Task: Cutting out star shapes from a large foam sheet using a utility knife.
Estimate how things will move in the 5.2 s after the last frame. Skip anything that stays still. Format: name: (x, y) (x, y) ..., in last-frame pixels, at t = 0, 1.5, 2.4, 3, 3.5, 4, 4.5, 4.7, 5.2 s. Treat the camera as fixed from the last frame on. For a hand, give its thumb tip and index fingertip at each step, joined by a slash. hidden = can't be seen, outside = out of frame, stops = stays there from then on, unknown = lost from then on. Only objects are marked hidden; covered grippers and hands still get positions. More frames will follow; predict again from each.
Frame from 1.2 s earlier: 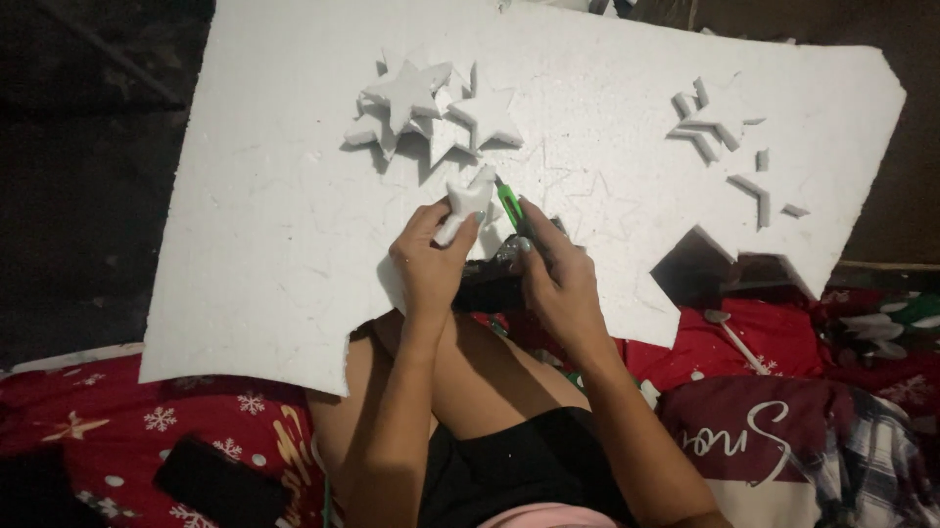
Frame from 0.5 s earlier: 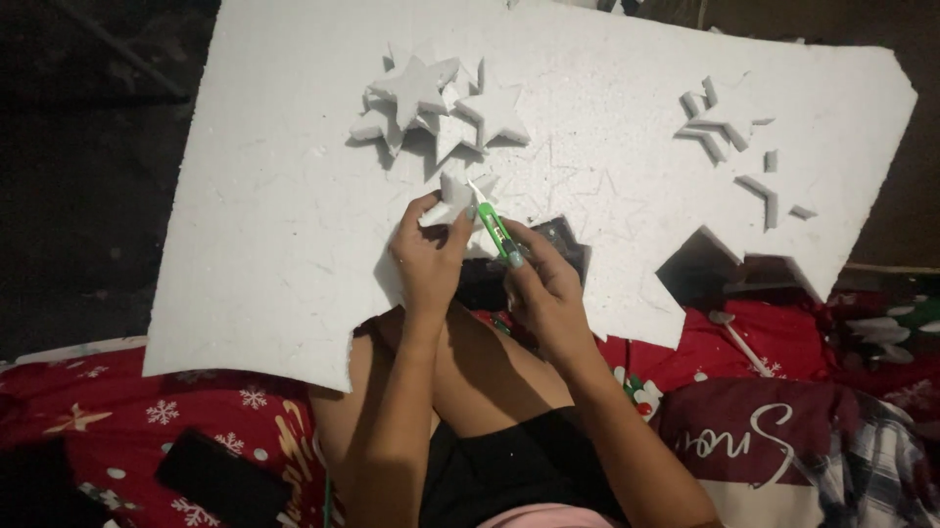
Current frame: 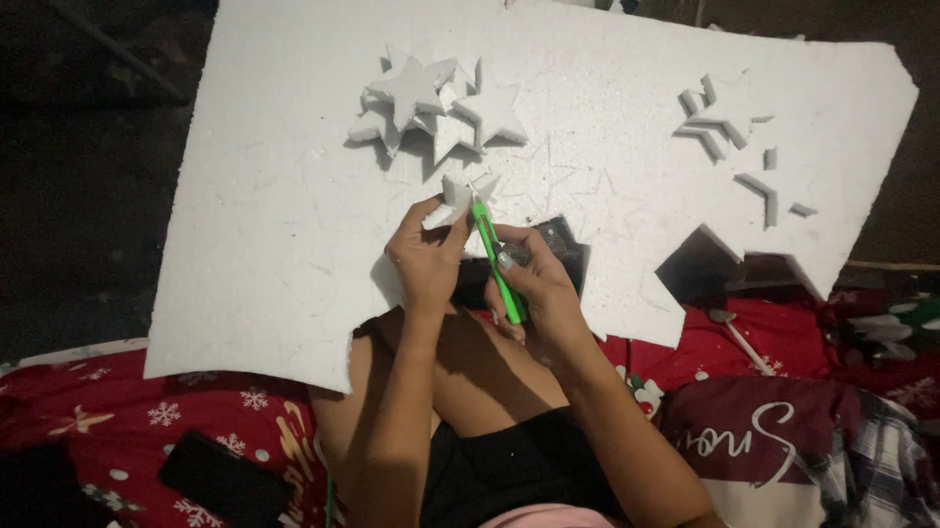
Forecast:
green utility knife: (496, 260) (496, 252) (497, 249) (491, 248) (485, 263) (537, 201) (508, 218) (501, 218) (499, 215)
right hand: (499, 262)/(486, 229) (501, 252)/(484, 225) (499, 247)/(481, 219) (493, 243)/(475, 217) (489, 260)/(472, 232) (545, 246)/(540, 209) (541, 266)/(520, 219) (533, 268)/(510, 218) (537, 276)/(507, 224)

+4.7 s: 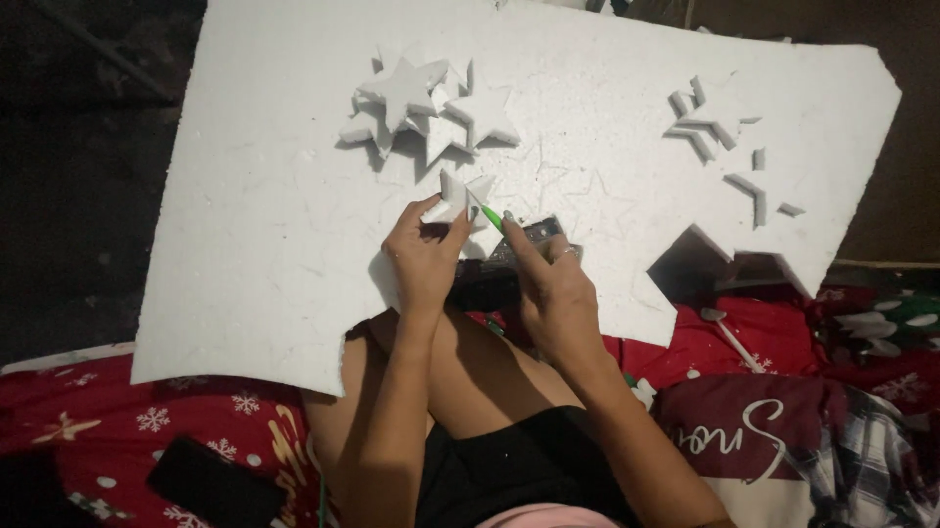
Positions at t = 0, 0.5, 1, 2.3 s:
green utility knife: (493, 219) (492, 216) (487, 204) (503, 194)
right hand: (526, 269)/(502, 219) (529, 276)/(500, 225) (522, 255)/(494, 208) (539, 252)/(513, 196)

